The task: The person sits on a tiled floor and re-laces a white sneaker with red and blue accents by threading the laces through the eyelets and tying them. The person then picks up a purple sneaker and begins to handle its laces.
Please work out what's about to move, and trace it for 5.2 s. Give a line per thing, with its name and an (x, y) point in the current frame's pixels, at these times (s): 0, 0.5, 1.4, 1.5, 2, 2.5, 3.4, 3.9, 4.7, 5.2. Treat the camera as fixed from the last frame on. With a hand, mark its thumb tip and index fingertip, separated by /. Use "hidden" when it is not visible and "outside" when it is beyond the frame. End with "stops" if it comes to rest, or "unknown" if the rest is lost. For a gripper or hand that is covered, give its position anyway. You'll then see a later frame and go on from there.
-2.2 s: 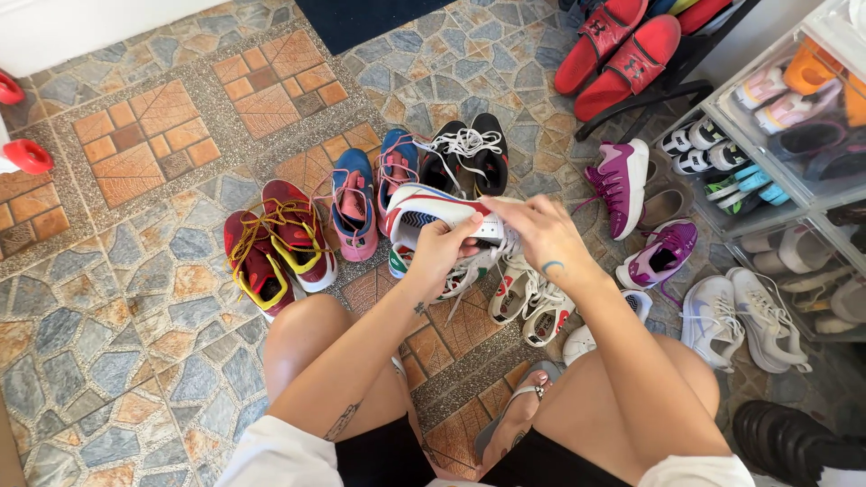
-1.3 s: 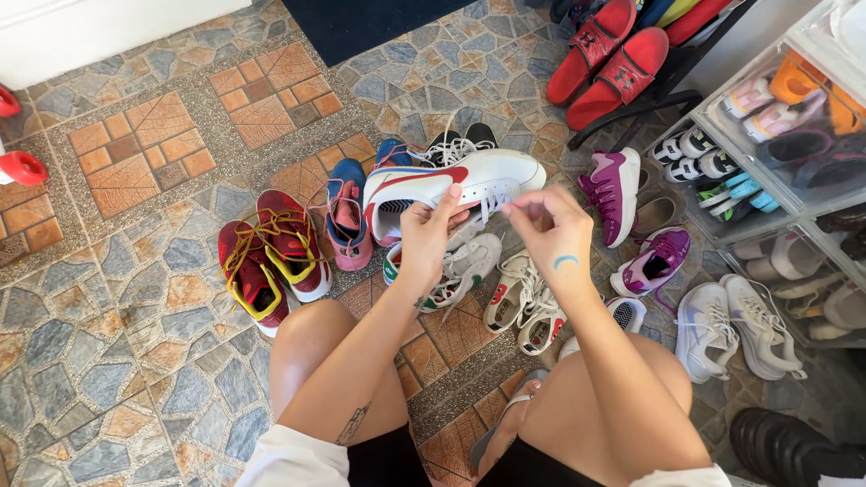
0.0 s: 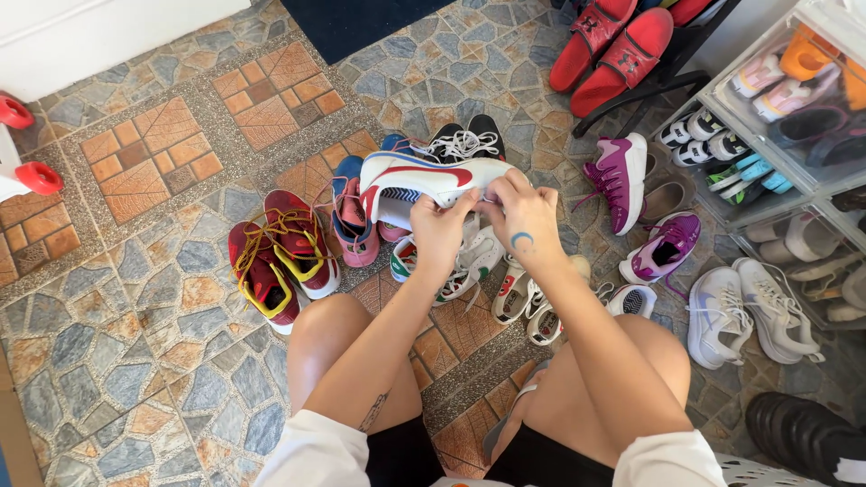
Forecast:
white sneaker with red and blue accents: (440, 185) (434, 180) (438, 176) (422, 173) (426, 174) (425, 175) (440, 186) (452, 212) (478, 271) (471, 280)
white shoelace: (478, 210) (474, 219) (474, 223) (466, 253) (466, 218) (475, 236) (474, 230) (465, 255) (471, 242) (460, 254)
left hand: (473, 193)/(468, 188) (462, 190)/(452, 182) (471, 194)/(460, 187) (454, 184)/(442, 178) (460, 188)/(447, 184) (461, 190)/(445, 182) (472, 186)/(455, 179) (480, 205)/(462, 201) (457, 225)/(469, 225) (475, 249)/(464, 231)
right hand: (475, 209)/(491, 201) (471, 230)/(463, 231) (474, 238)/(475, 236) (476, 328)/(475, 329) (468, 207)/(474, 205) (482, 248)/(490, 239) (487, 223)/(482, 212) (478, 254)/(479, 245) (495, 262)/(492, 255) (494, 265)/(490, 261)

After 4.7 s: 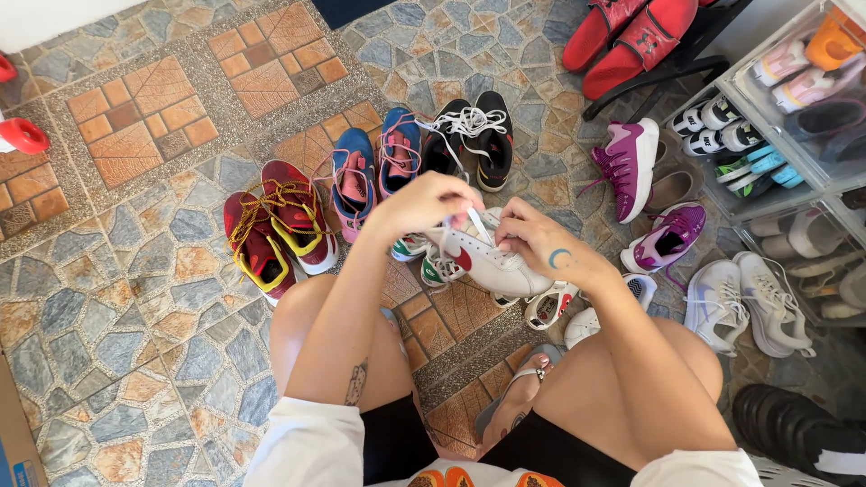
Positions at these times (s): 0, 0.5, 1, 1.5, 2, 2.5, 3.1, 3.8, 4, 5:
white sneaker with red and blue accents: (484, 257) (478, 266) (462, 243) (448, 248) (447, 229) (444, 213) (443, 204) (449, 189) (419, 159) (452, 176)
white shoelace: (479, 226) (467, 238) (478, 236) (468, 246) (477, 229) (494, 215) (473, 223) (497, 195) (475, 226) (494, 204)
left hand: (465, 208)/(478, 208) (484, 233)/(473, 215) (472, 250)/(481, 237) (465, 264)/(459, 251) (469, 244)/(460, 236) (482, 224)/(478, 220) (474, 194)/(468, 193) (469, 198)/(480, 191) (450, 174)/(452, 168) (476, 179)/(470, 179)
right hand: (503, 249)/(501, 241) (502, 252)/(499, 247) (503, 248)/(499, 235) (480, 273)/(484, 260) (491, 257)/(491, 251) (488, 247)/(498, 243) (485, 267)/(482, 263) (503, 222)/(501, 217) (502, 317)/(502, 315) (496, 230)/(497, 209)

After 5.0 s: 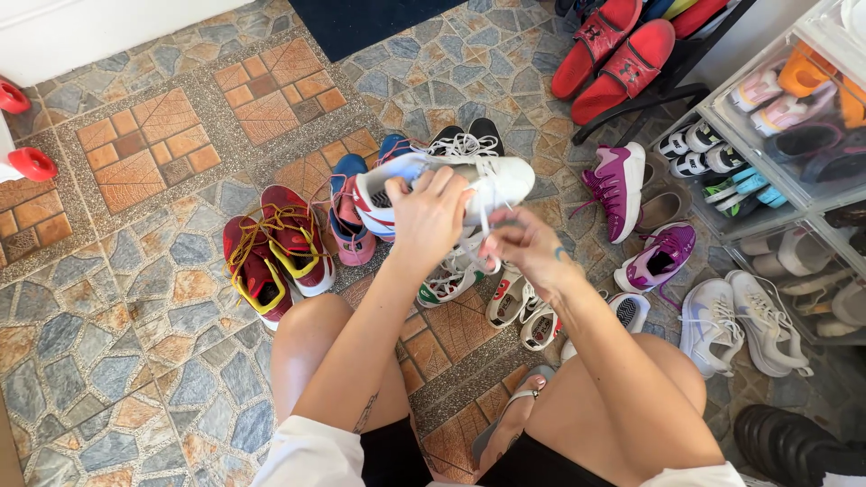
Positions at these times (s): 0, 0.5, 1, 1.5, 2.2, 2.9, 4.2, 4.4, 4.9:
white sneaker with red and blue accents: (444, 189) (442, 182) (464, 222) (478, 262) (466, 253) (469, 243) (428, 249) (436, 225) (449, 232)
white shoelace: (486, 216) (500, 214) (501, 245) (507, 249) (504, 254) (509, 246) (481, 245) (478, 248) (487, 245)
left hand: (467, 192)/(461, 192) (462, 209)/(464, 208) (473, 248)/(477, 245) (478, 289)/(483, 270) (474, 280)/(472, 273) (470, 268)/(469, 267) (451, 245)/(458, 243) (461, 242)/(471, 239) (472, 257)/(472, 246)
right hand: (488, 241)/(489, 221) (523, 227)/(521, 218) (523, 248)/(510, 238) (526, 230)/(524, 222) (520, 220)/(524, 209) (534, 241)/(538, 235) (486, 258)/(490, 247) (482, 256)/(485, 245) (498, 263)/(493, 254)

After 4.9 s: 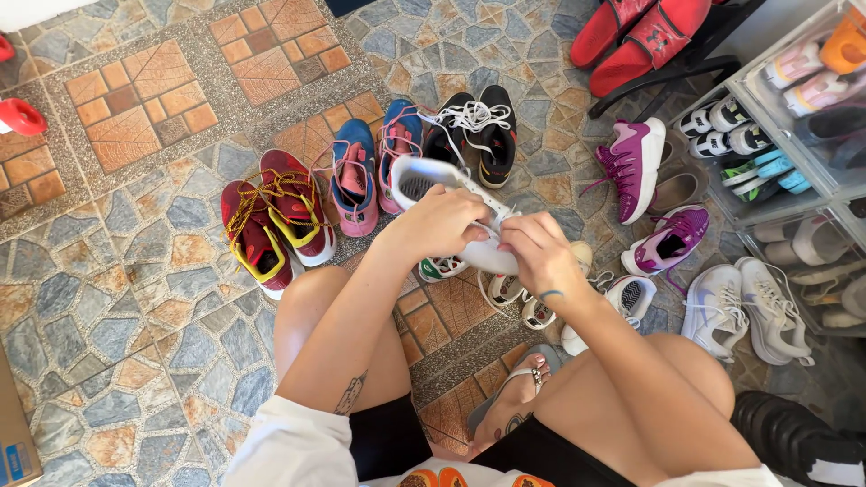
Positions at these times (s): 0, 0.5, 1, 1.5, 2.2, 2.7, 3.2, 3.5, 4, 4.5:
white sneaker with red and blue accents: (457, 214) (469, 199) (471, 195) (470, 203) (468, 193) (465, 189) (476, 189) (472, 199) (490, 181) (492, 197)
white shoelace: (497, 230) (501, 230) (493, 236) (514, 207) (515, 194) (508, 218) (515, 213) (519, 225) (539, 224) (534, 223)
left hand: (480, 241)/(481, 230) (481, 241)/(489, 222) (490, 218)/(487, 210) (488, 226)/(505, 204) (488, 216)/(500, 205) (493, 208)/(496, 200) (495, 217)/(502, 208) (498, 208)/(505, 194) (504, 238)/(517, 233) (500, 244)/(508, 243)
right hand: (508, 249)/(503, 240) (485, 268)/(496, 243) (490, 288)/(489, 284) (508, 229)/(526, 219) (512, 216)/(528, 215) (501, 242)/(516, 235) (519, 234)/(528, 230) (518, 275)/(519, 267) (562, 216)/(545, 194) (546, 224)/(549, 202)

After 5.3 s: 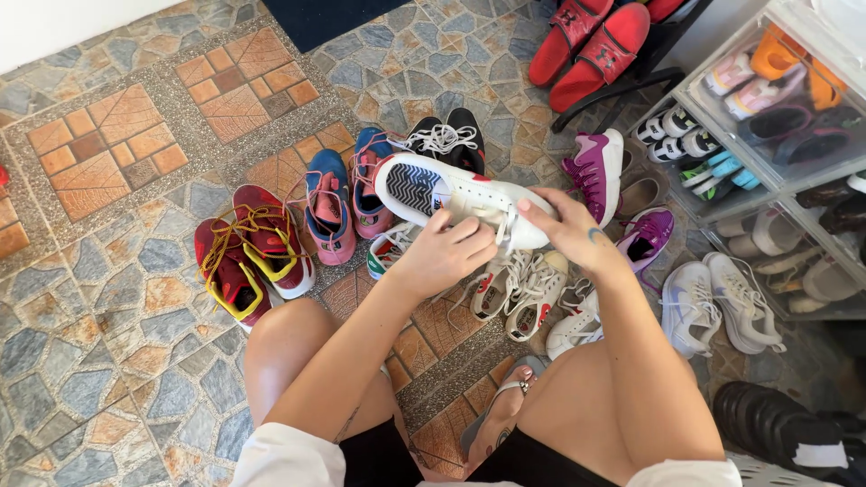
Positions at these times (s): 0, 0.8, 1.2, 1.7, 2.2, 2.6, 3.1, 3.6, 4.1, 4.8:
white sneaker with red and blue accents: (467, 202) (454, 206) (446, 193) (451, 190) (446, 185) (437, 184) (419, 187) (417, 192) stops
white shoelace: (503, 227) (502, 224) (499, 217) (504, 209) (498, 210) (497, 217) (506, 198) (487, 204) (477, 207) (475, 208)
left hand: (479, 253)/(486, 245) (461, 185)/(476, 189) (464, 183)/(469, 181) (467, 177)/(476, 179) (447, 167)/(456, 169) (475, 185)/(474, 192) (457, 177)/(458, 193) (451, 177)/(453, 187) (453, 181)/(454, 193) (447, 181)/(448, 187)
right hand: (525, 206)/(535, 189) (496, 217)/(516, 186) (499, 207)/(507, 198) (508, 231)/(521, 215) (507, 240)/(516, 232) (500, 200)/(512, 196) (541, 186)/(550, 180) (520, 195)/(514, 189) (491, 203)/(489, 192) (486, 203)/(483, 191)

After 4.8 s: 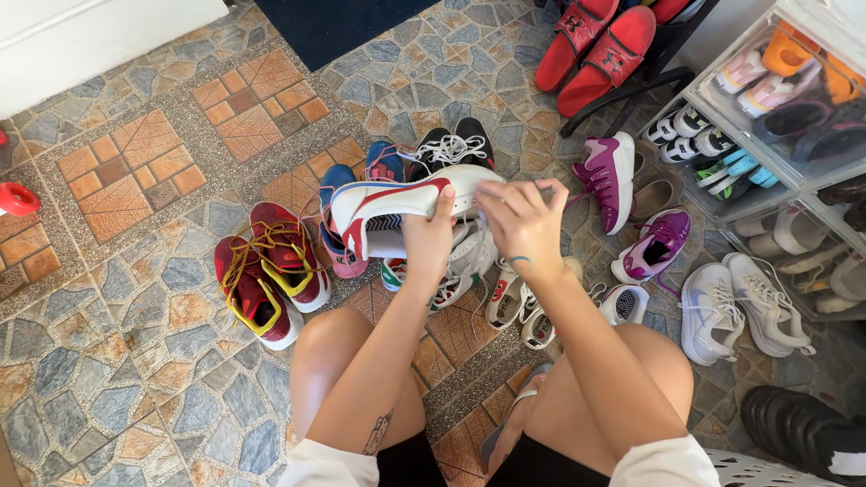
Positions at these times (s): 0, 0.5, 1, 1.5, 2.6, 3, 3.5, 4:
white sneaker with red and blue accents: (417, 206) (411, 209) (428, 202) (428, 199) (415, 193) (359, 186) (404, 189) (398, 182)
white shoelace: (476, 216) (491, 200) (485, 210) (485, 208) (473, 200) (441, 251) (460, 208) (478, 215)
left hand: (448, 190)/(451, 196) (439, 185)/(441, 192) (442, 181)/(452, 191) (465, 193)/(461, 186) (458, 189)/(446, 183) (407, 175)/(396, 177) (451, 189)/(439, 186) (444, 191)/(436, 186)
right hand: (487, 211)/(483, 199) (521, 191)/(521, 185) (494, 211)/(512, 200) (487, 218)/(495, 214) (475, 199)/(490, 197) (481, 374)/(482, 368) (463, 203)/(474, 202) (490, 235)/(494, 229)

